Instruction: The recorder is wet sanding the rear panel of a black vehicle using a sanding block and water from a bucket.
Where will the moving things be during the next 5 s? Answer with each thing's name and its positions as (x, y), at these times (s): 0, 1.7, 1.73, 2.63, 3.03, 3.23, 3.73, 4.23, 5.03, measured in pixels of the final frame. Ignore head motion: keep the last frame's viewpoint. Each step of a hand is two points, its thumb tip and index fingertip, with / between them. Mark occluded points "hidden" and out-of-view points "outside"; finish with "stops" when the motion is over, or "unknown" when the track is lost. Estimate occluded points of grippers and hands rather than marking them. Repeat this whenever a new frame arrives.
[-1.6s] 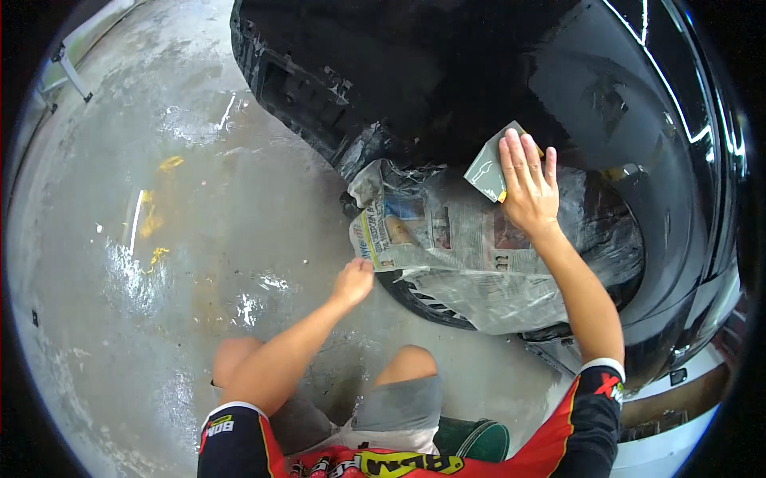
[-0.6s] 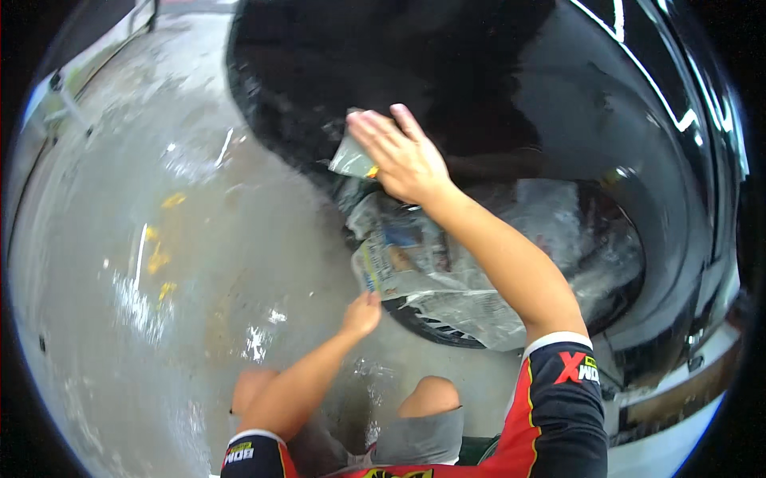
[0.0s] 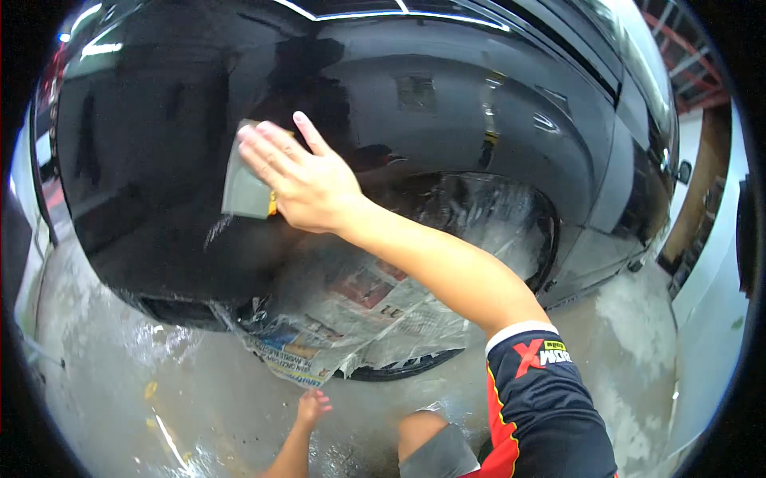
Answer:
sanding block wrapped in grey sandpaper: (253, 173) (219, 291) (222, 290) (243, 304) (250, 288) (407, 190) (523, 146) (521, 132) (539, 172)
left hand: (311, 383)/(321, 389) (305, 377)/(318, 380) (304, 376)/(318, 379) (299, 387)/(306, 388) (293, 388)/(302, 389) (287, 394)/(296, 395) (306, 403)/(310, 408) (406, 308)/(396, 287) (446, 298)/(443, 276)
right hand: (290, 173)/(268, 130) (238, 283)/(209, 260) (241, 287)/(211, 266) (269, 304)/(236, 283) (278, 282)/(244, 259) (416, 201)/(410, 159) (512, 167)/(519, 148) (519, 156)/(538, 123) (534, 191)/(555, 171)

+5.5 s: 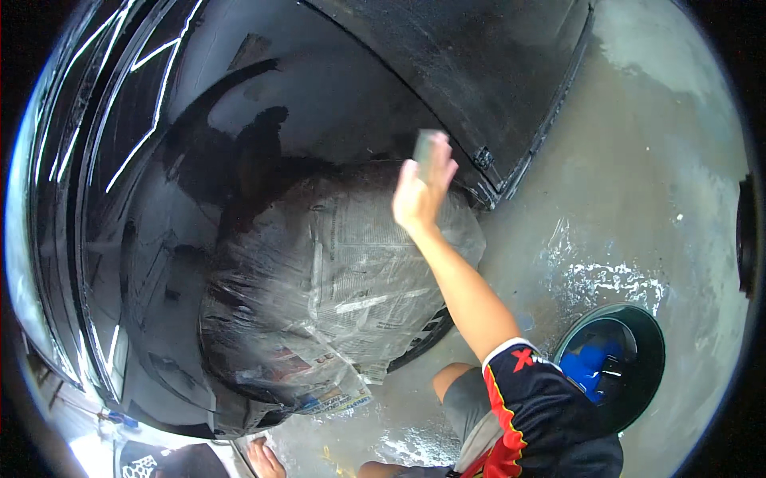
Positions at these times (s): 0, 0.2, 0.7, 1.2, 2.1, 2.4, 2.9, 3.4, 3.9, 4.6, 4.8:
sanding block wrapped in grey sandpaper: (426, 152) (466, 166) (208, 207) (403, 102) hidden hidden (171, 238) (123, 301) (144, 390) (133, 374) (128, 332)
left hand: (268, 445)/(262, 436) (275, 461)/(271, 454) (322, 450)/(327, 444) (363, 469)/(366, 465) (371, 444)/(375, 443) (353, 404)/(361, 400) (399, 379)/(406, 377) (454, 415)/(461, 410) (469, 446)/(479, 440) (480, 448)/(489, 442) (485, 445)/(492, 438)
right hand: (414, 160)/(440, 136) (444, 163)/(465, 154) (244, 207)/(221, 161) (391, 117)/(395, 79) (594, 313)/(596, 310) (590, 303)/(590, 300) (164, 244)/(174, 230) (137, 296)/(115, 301) (138, 377)/(139, 392) (126, 361)/(128, 378) (133, 326)/(122, 334)

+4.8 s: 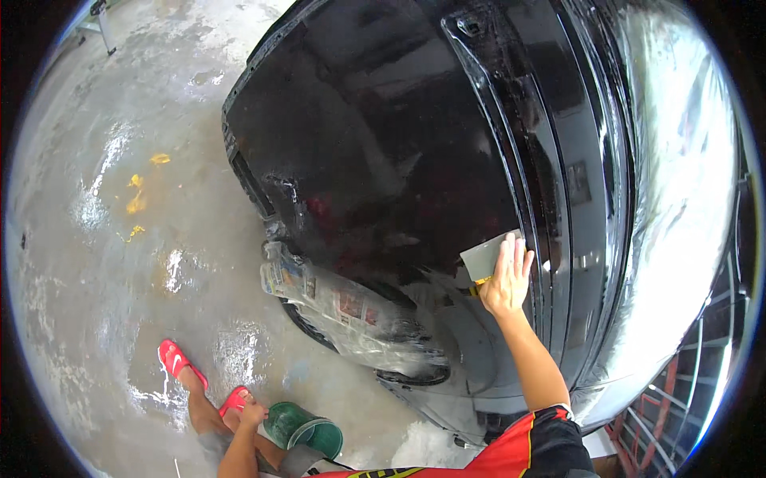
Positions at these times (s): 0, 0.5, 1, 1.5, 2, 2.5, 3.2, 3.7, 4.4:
sanding block wrapped in grey sandpaper: (488, 259) (461, 218) (449, 173) (470, 236) (461, 270) (470, 299) (485, 385) (291, 434) (299, 425)
left hand: (261, 398)/(262, 398) (259, 390)/(260, 388) (248, 392)/(253, 390) (243, 394)/(247, 398) (234, 398)/(235, 398) (223, 386)/(222, 382) (206, 381)/(200, 383) (219, 397)/(209, 397) (278, 387)/(274, 384)
right hand: (485, 264)/(496, 230) (459, 216)/(480, 172) (453, 183)/(463, 130) (472, 250)/(495, 212) (463, 289)/(480, 252) (477, 316)/(491, 289) (482, 387)/(494, 373) (288, 431)/(285, 430) (295, 418)/(290, 414)

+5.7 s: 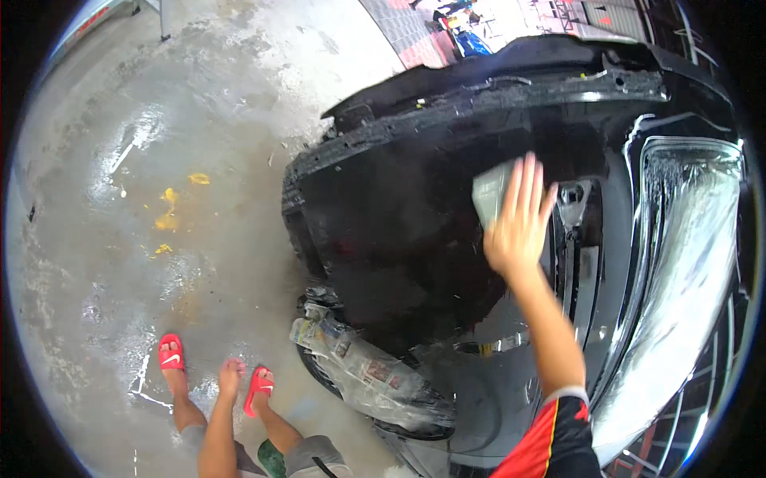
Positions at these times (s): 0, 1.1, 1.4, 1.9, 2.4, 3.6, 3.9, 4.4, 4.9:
sanding block wrapped in grey sandpaper: (496, 195) (438, 323) (368, 174) (407, 168) (347, 178) (315, 208) (374, 304) (420, 294) (469, 209)
left hand: (233, 356)/(240, 358) (251, 360)/(259, 363) (242, 359)/(250, 361) (235, 355)/(245, 355) (221, 354)/(230, 352) (213, 339)/(226, 337) (213, 339)/(226, 337) (218, 344)/(231, 342) (220, 341)/(232, 341)
right hand: (499, 223)/(521, 177) (455, 307)/(443, 271) (388, 198)/(371, 158) (435, 202)/(415, 155) (369, 189)/(343, 154) (330, 217)/(312, 189) (384, 295)/(362, 267) (436, 291)/(413, 260) (489, 229)/(480, 180)

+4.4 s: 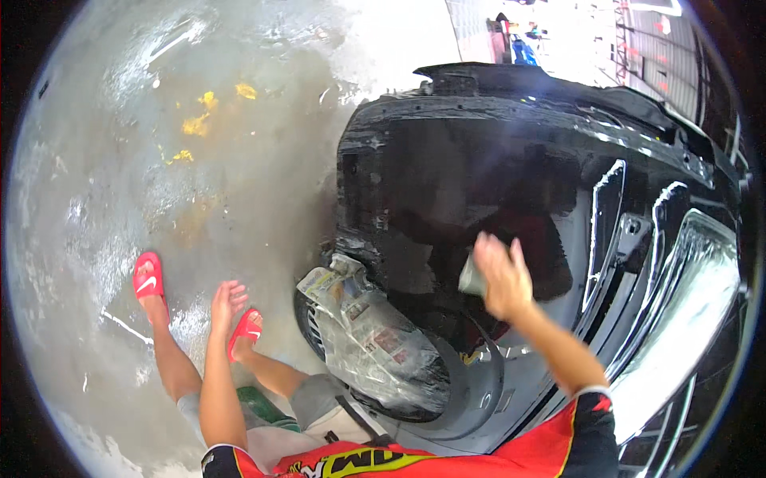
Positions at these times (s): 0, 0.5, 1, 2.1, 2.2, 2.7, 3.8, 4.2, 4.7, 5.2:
sanding block wrapped in grey sandpaper: (475, 274) (551, 208) (592, 179) (427, 144) (391, 154) (465, 135) (504, 345) (284, 448) (218, 393) (371, 429)
left hand: (224, 278)/(237, 278) (225, 275)/(236, 277) (219, 268)/(230, 273) (208, 271)/(224, 277) (211, 266)/(227, 271) (209, 282)/(219, 286) (45, 269)/(54, 279) (212, 374)/(206, 372) (206, 405)/(194, 399) (381, 407)/(386, 412)
right hand: (490, 275)/(480, 239) (559, 232)/(570, 188) (584, 196)/(616, 173) (434, 159)/(441, 118) (401, 163)/(399, 125) (486, 155)/(494, 113) (501, 355)/(523, 334) (288, 441)/(280, 437) (211, 389)/(208, 389) (381, 434)/(386, 415)

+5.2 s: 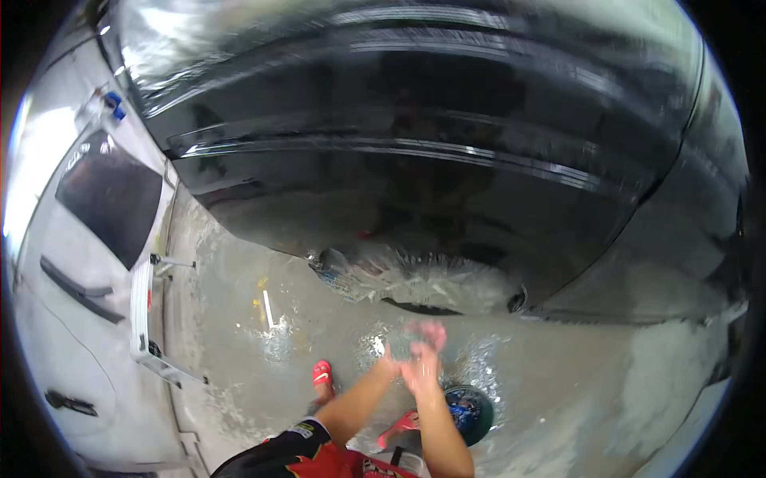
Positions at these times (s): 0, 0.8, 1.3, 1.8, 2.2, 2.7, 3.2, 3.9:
sanding block wrapped in grey sandpaper: (409, 345) (197, 119) (240, 132) (279, 118) (207, 119) (175, 126) (160, 120) (190, 149)
left hand: (404, 317)/(421, 317) (235, 262)/(247, 263) (232, 327)/(238, 329) (242, 388)/(244, 388) (238, 374)/(243, 377) (248, 373)/(254, 379) (246, 375)/(255, 379) (269, 412)/(276, 413)
right hand: (418, 344)/(426, 319) (220, 124)/(191, 104) (271, 124)/(243, 108) (299, 110)/(263, 100) (216, 118)/(196, 101) (181, 123)/(164, 109) (167, 119)/(152, 107) (196, 143)/(180, 140)

